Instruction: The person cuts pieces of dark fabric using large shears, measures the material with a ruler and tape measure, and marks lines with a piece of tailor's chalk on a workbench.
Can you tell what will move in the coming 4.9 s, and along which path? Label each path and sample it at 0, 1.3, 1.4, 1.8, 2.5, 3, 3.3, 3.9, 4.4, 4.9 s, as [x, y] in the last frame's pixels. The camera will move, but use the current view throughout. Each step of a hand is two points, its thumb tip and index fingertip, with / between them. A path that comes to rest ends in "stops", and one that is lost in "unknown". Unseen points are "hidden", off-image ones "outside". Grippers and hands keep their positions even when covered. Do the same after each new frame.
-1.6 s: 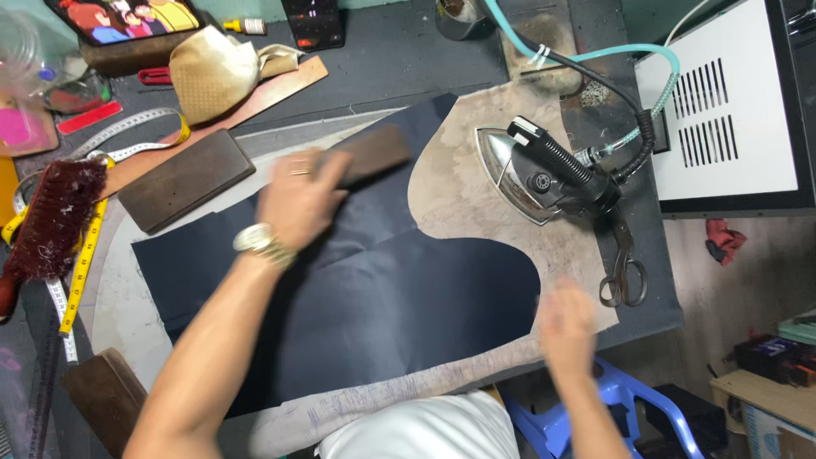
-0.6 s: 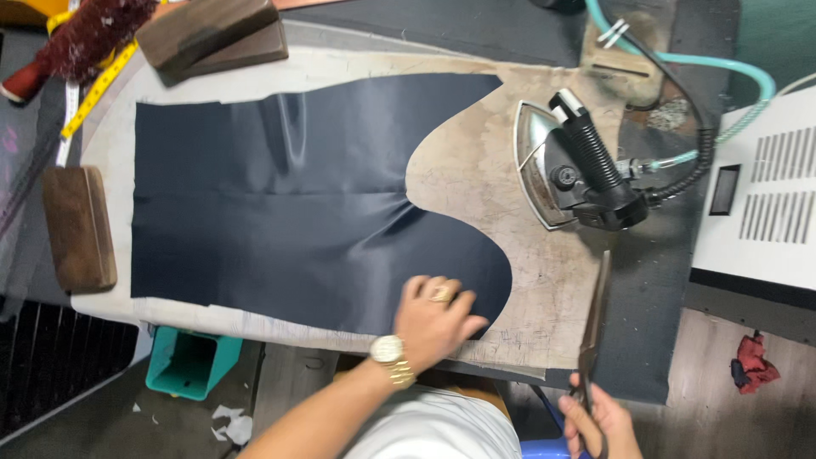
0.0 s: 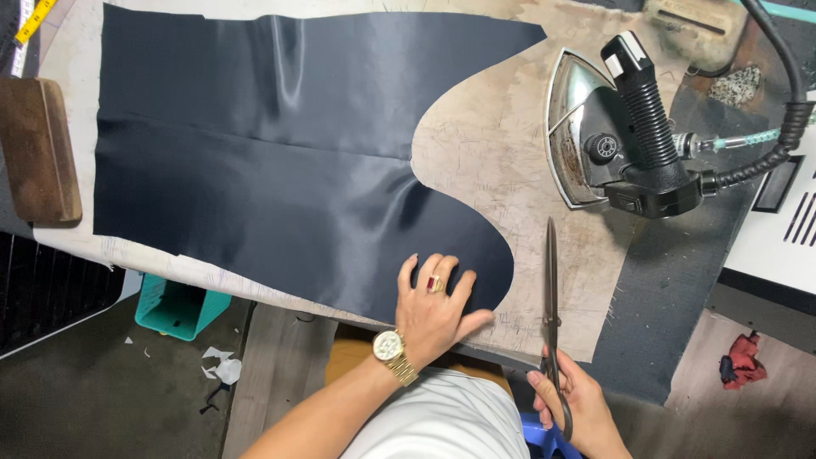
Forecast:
dark navy fabric piece: [306, 153] [320, 165] [322, 164] [314, 152] [286, 139] stops
large metal shears: [551, 321] [543, 307] [538, 301] [489, 286] [426, 260] [419, 244] [416, 245] [417, 247] [409, 242] [407, 234]
left hand: [495, 311]/[466, 280] [478, 278]/[466, 281] [464, 275]/[462, 274] [455, 240]/[422, 185] [414, 208]/[408, 205] stops
right hand: [529, 375]/[533, 348] [533, 361]/[535, 328] [527, 359]/[525, 335] [466, 343]/[464, 326] [410, 331]/[409, 323] [398, 314]/[404, 334] [396, 314]/[400, 334] [397, 319]/[402, 336] [387, 318]/[395, 333] [385, 306]/[389, 319]

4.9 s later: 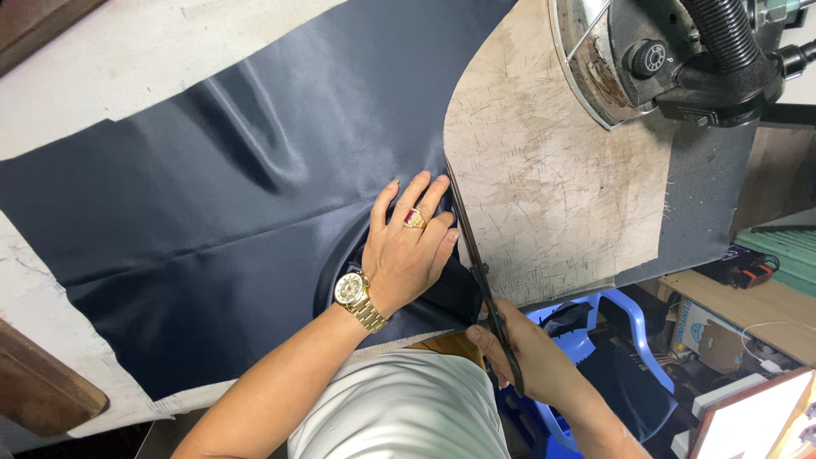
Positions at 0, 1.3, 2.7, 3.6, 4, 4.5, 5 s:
dark navy fabric piece: [268, 223] [267, 220] [376, 289] [345, 292] [327, 418] hidden hidden
large metal shears: [479, 270] [454, 265] [712, 178] stops
left hand: [453, 226]/[447, 221] [438, 224]/[439, 222] [586, 354]/[590, 324] [218, 341]/[218, 352] outside outside unknown
right hand: [469, 328]/[475, 332] [431, 322]/[437, 324] [688, 231]/[708, 216] outside/[173, 420] outside unknown

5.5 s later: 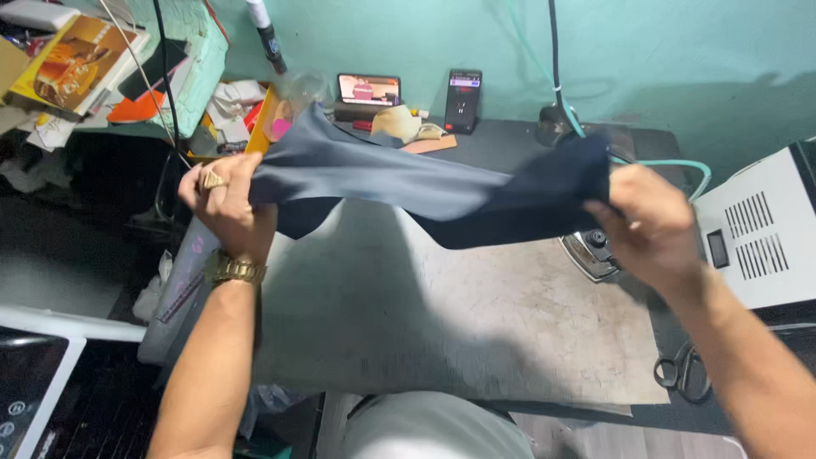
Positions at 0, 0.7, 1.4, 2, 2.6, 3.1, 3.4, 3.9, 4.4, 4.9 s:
dark navy fabric piece: [427, 191] [432, 292] [433, 277] [430, 297] [423, 293] [416, 292] [428, 299] [425, 300] [434, 304] [434, 303]
left hand: [264, 165]/[266, 157] [344, 294]/[341, 289] [374, 227]/[376, 220] [327, 310]/[333, 295] [317, 315]/[327, 306] [333, 331]/[336, 318] [350, 338]/[341, 319] [349, 343]/[338, 320] [344, 344]/[332, 322] [334, 346]/[315, 325]
right hand: [581, 199]/[579, 200] [533, 280]/[525, 267] [534, 270]/[529, 255] [560, 328]/[575, 310] [556, 315]/[552, 317] [541, 323]/[569, 305] [569, 331]/[601, 325] [569, 346]/[595, 335] [570, 346]/[588, 338] [575, 343]/[598, 345]

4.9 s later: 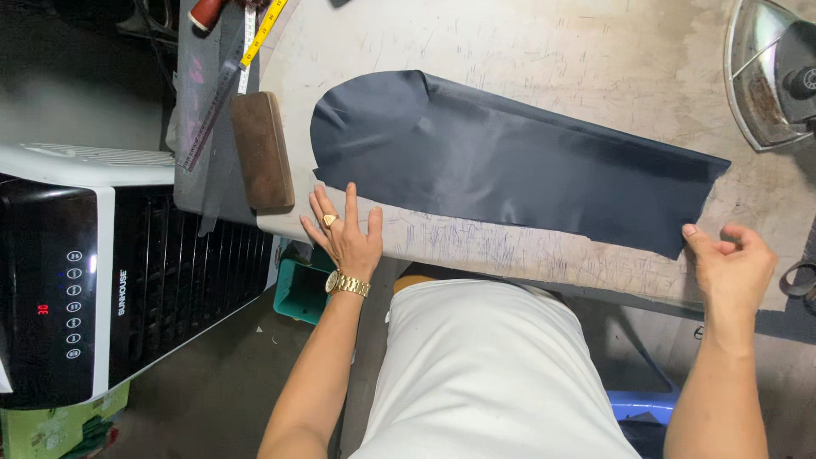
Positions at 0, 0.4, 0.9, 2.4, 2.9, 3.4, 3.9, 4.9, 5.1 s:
dark navy fabric piece: [504, 163] [505, 163] [486, 159] [495, 163] [497, 165] [503, 166] [502, 167] [491, 156] [491, 156]
left hand: [376, 209]/[352, 184] [374, 210]/[353, 185] [381, 210]/[359, 186] [383, 210]/[359, 186] [385, 213]/[373, 188] [374, 212]/[352, 186] stops
right hand: [687, 227]/[718, 231] [672, 225]/[707, 233] [675, 227]/[712, 234] [691, 227]/[707, 222] [680, 229]/[692, 222] [676, 227]/[685, 222] [675, 227]/[685, 222] [704, 234]/[712, 225] [708, 243]/[703, 227]

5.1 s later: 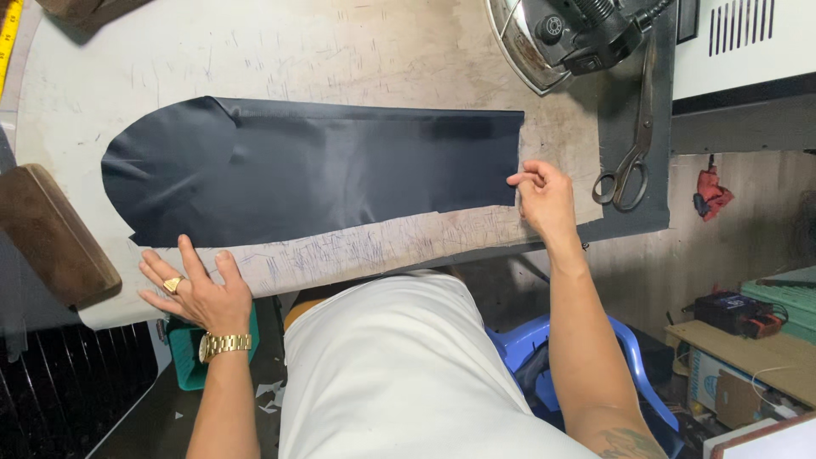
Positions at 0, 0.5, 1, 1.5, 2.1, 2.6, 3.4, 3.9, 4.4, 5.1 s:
brown wooden block: [55, 236] [55, 236] [39, 218] [355, 182] stops
clear plastic ruler: outside outside outside outside outside outside outside [161, 71] [259, 108] [190, 233]
left hand: [221, 253]/[183, 237] [221, 253]/[181, 237] [90, 236]/[19, 233] [342, 220]/[345, 178] [202, 242]/[194, 225] outside outside outside outside [8, 225]/[36, 227]

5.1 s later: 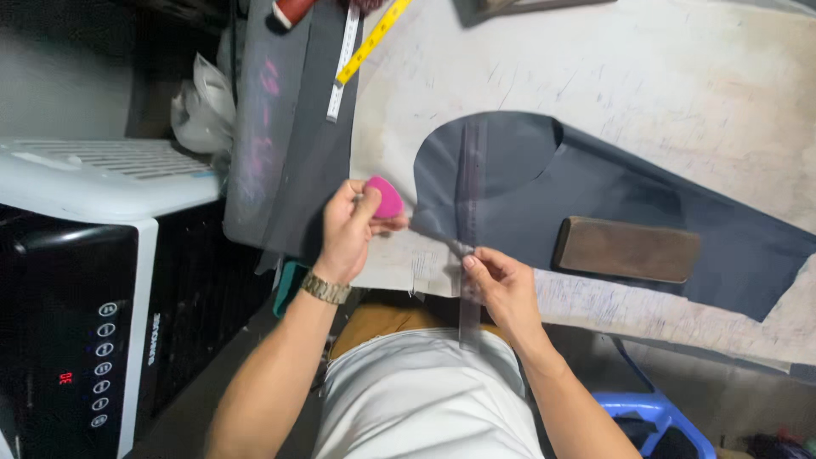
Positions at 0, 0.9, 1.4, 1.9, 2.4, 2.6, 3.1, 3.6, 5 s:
clear plastic ruler: [471, 236] [379, 284] [448, 219] [451, 210] [444, 206] [441, 205] [437, 207] stops
pink tailor's chalk: [383, 198] [319, 240] [351, 242] [400, 231] [397, 226] [396, 224] [393, 230] [388, 225] [413, 209]
left hand: [374, 187]/[376, 190] [305, 233]/[313, 233] [343, 233]/[349, 233] [397, 221]/[399, 223] [391, 217]/[393, 221] [391, 216]/[393, 220] [393, 221]/[395, 223] [380, 219]/[383, 219] [414, 211]/[417, 185]
right hand: [466, 262]/[467, 257] [382, 292]/[374, 304] [439, 247]/[438, 254] [444, 250]/[455, 249] [420, 256]/[432, 235] [418, 249]/[434, 226] [422, 244]/[437, 224] [418, 242]/[432, 223] [418, 242]/[428, 224]

